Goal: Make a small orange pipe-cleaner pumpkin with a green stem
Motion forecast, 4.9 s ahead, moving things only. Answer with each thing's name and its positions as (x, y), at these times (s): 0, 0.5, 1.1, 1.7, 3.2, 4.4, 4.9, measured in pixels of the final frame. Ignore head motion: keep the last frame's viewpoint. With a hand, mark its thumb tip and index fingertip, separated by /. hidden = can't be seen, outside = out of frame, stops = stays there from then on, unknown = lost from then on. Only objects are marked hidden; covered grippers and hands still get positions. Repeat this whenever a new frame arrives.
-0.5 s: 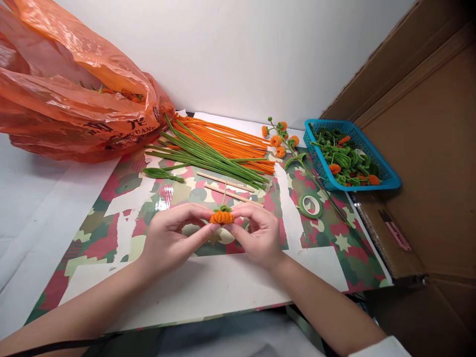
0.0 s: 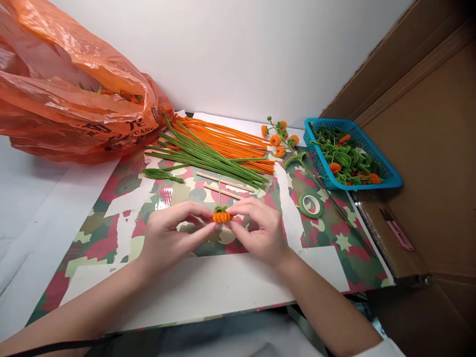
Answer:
right hand: (229, 219)/(225, 218) (224, 215)/(223, 213) (224, 219)/(225, 215) (225, 220)/(221, 220) (226, 221)/(222, 220) (228, 217)/(231, 207) (224, 218)/(221, 210)

